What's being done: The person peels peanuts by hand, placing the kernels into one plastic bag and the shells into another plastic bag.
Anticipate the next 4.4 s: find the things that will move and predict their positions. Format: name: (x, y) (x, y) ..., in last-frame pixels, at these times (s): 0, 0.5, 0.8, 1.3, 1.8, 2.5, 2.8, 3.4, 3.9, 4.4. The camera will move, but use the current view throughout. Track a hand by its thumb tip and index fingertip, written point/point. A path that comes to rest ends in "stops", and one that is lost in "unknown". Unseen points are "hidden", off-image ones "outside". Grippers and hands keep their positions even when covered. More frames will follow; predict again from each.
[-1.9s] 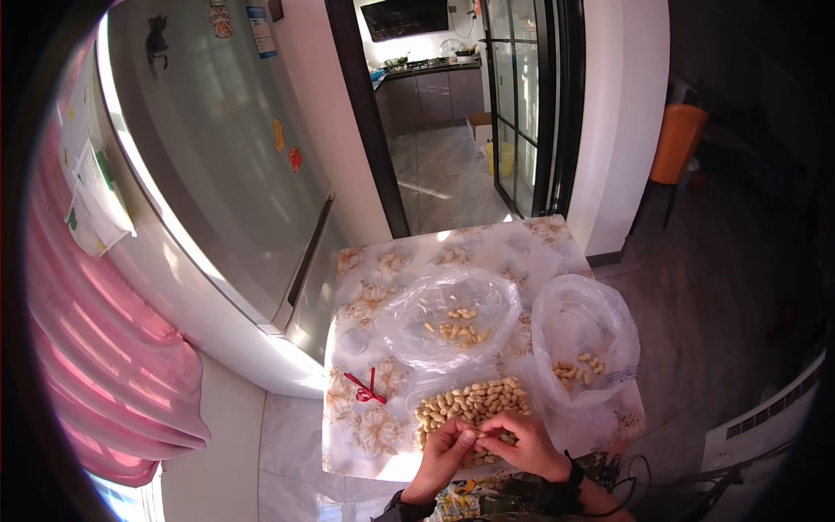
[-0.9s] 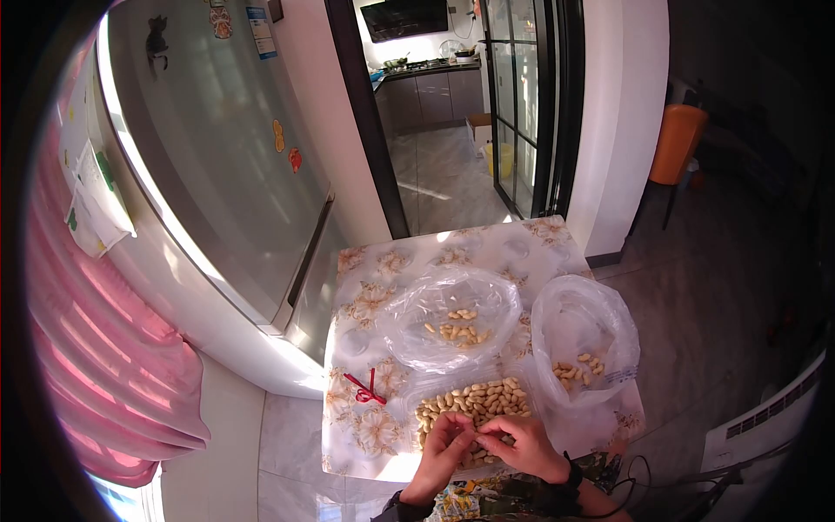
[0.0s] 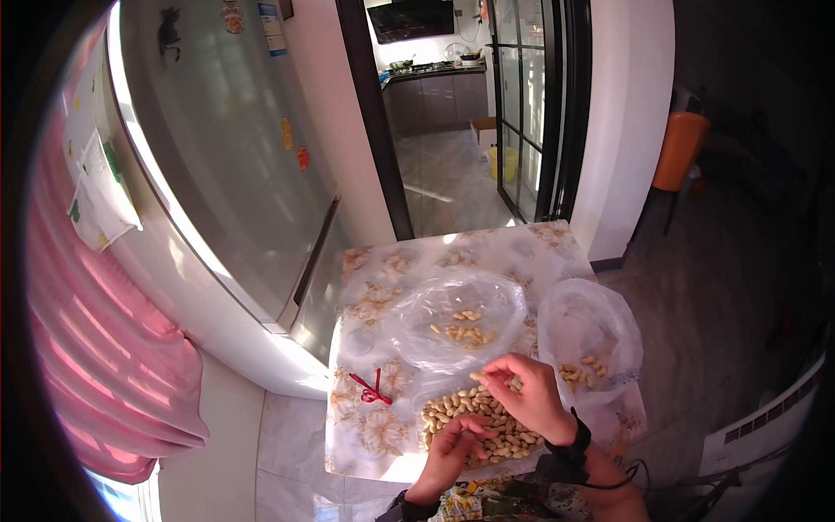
left hand: (472, 437)/(482, 427) (459, 422)/(475, 421) (455, 417)/(472, 417) (469, 421)/(477, 421) (478, 425)/(483, 423) (476, 424)/(480, 420) (478, 426)/(480, 422) (474, 427)/(476, 422) (468, 423)/(478, 423) (450, 418)/(468, 414)
right hand: (484, 379)/(489, 370) (470, 418)/(471, 409) (504, 444)/(507, 438) (581, 446)/(581, 445) (602, 468)/(606, 464) (594, 457)/(600, 450) (584, 467)/(590, 461) (548, 500)/(553, 484) (558, 501)/(551, 495) (459, 458)/(458, 437)

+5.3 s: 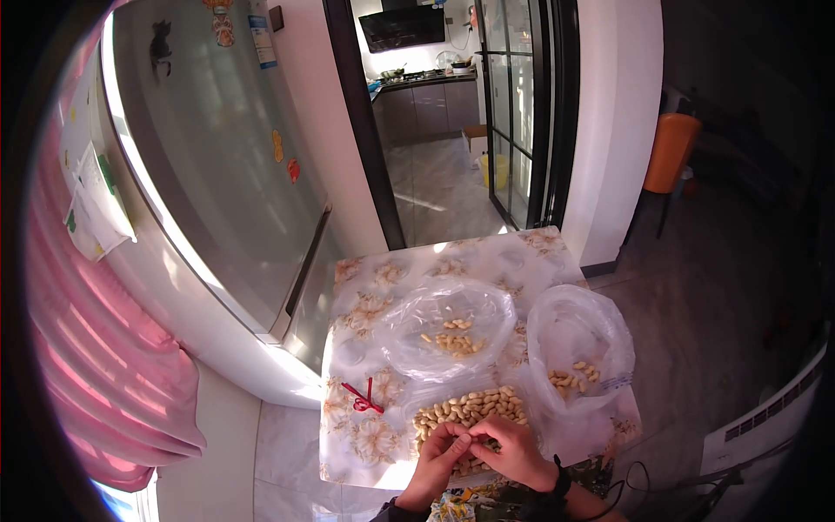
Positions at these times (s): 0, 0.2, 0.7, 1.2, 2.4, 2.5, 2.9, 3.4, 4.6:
peanut in shell: (470, 436) (471, 439) (472, 437) (472, 436) (569, 379) (588, 368) (588, 371) hidden hidden
right hand: (469, 446)/(474, 435) (472, 446)/(478, 436) (473, 443)/(481, 435) (475, 443)/(481, 436) (568, 387)/(575, 381) (588, 374)/(593, 368) (590, 377)/(594, 367) (537, 404)/(540, 393) (478, 443)/(484, 438)

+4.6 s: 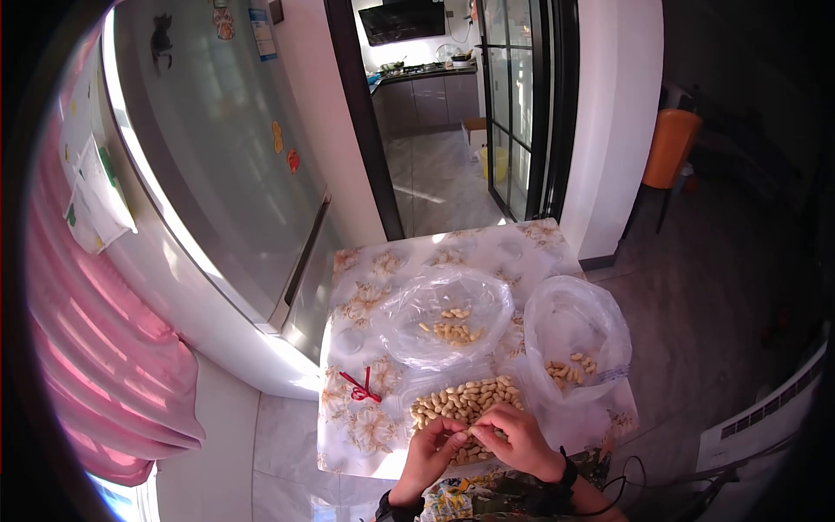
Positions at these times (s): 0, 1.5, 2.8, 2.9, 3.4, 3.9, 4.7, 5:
peanut in shell: (468, 431) (475, 395) hidden hidden hidden hidden hidden hidden
left hand: (464, 434)/(463, 428) (465, 431)/(467, 428) (458, 430)/(453, 419) (460, 431)/(455, 418) (465, 432)/(463, 419) (465, 431)/(464, 420) (431, 414)/(466, 409) (436, 419)/(460, 414)
right hand: (475, 431)/(481, 427) (476, 404)/(483, 391) (463, 452)/(460, 404) (459, 453)/(457, 404) (461, 447)/(458, 413) (464, 445)/(452, 418) (437, 427)/(449, 419) (429, 438)/(439, 430)

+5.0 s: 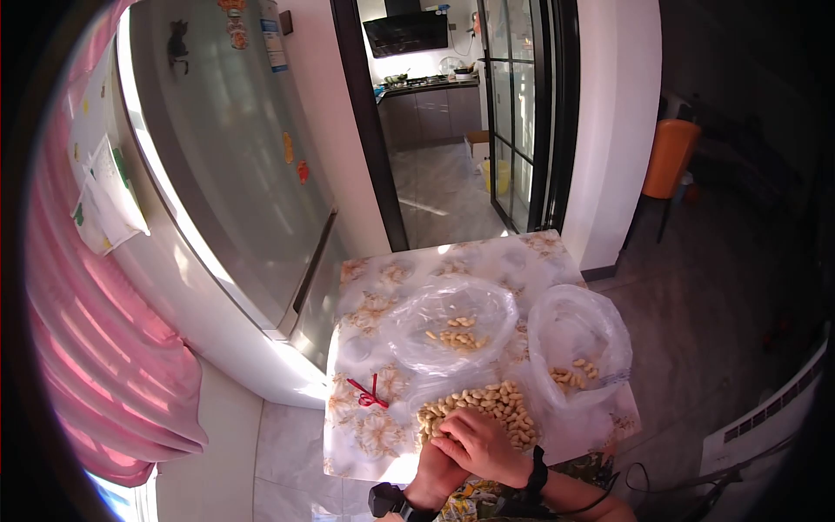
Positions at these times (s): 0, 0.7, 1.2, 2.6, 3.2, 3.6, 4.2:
left hand: (443, 423)/(466, 417) (444, 418)/(460, 427) (466, 429)/(465, 426) (464, 426)/(466, 428) (465, 427)/(463, 423) (467, 430)/(463, 430) (470, 432)/(466, 431)
right hand: (437, 439)/(447, 432) (477, 430)/(487, 422) (475, 431)/(478, 422) (476, 433)/(476, 425) (477, 433)/(478, 424) (478, 438)/(485, 430) (480, 429)/(476, 417)

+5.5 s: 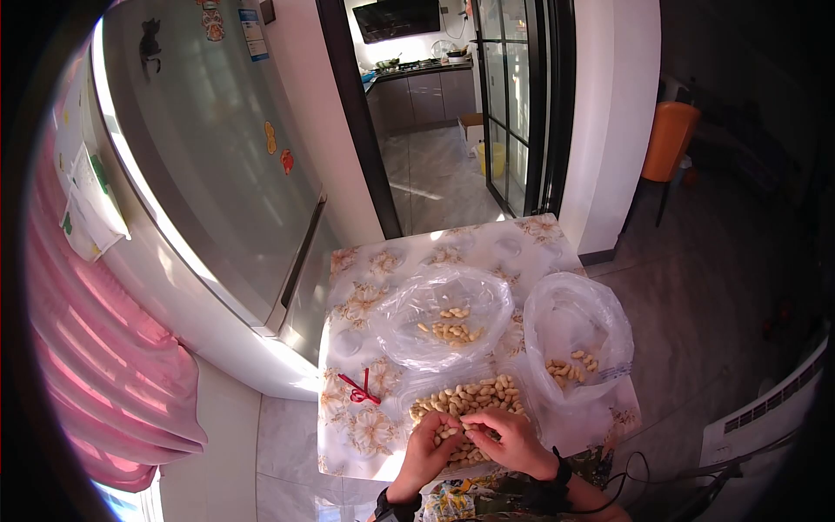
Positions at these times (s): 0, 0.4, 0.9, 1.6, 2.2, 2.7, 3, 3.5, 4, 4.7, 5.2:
peanut in shell: (466, 425) (467, 426) (465, 424) (462, 424) (466, 426) (474, 402) (463, 352) (452, 330) hidden hidden hidden
right hand: (471, 433)/(466, 419) (471, 433)/(472, 423) (474, 430)/(472, 421) (470, 430)/(471, 422) (471, 431)/(469, 421) (478, 410)/(475, 396) (469, 360)/(467, 346) (456, 334)/(456, 322) (460, 394)/(450, 380) (460, 437)/(462, 427) (464, 434)/(465, 424)

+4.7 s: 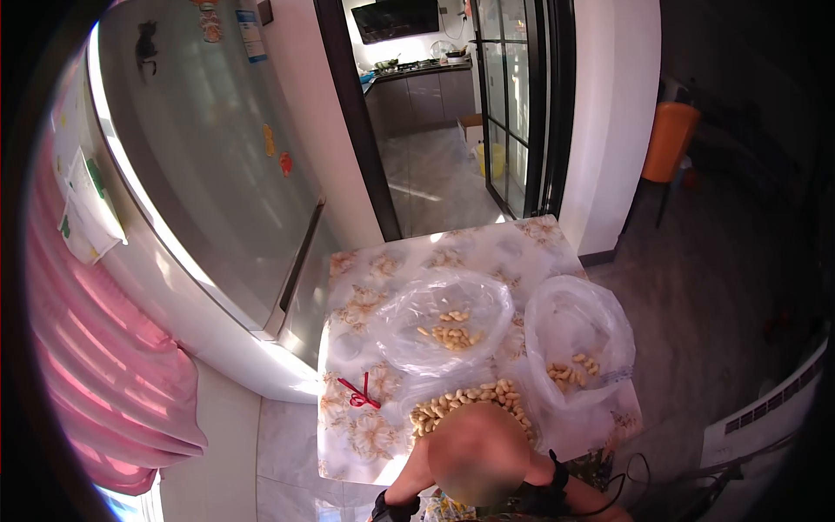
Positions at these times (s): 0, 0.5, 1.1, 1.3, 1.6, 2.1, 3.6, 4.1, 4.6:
left hand: (467, 441)/(467, 440) (455, 430)/(463, 441) (459, 435)/(464, 442) (464, 439)/(464, 441) (469, 445)/(465, 443) (469, 445)/(464, 437) (455, 433)/(458, 417) (461, 436)/(465, 423) (456, 431)/(459, 428)

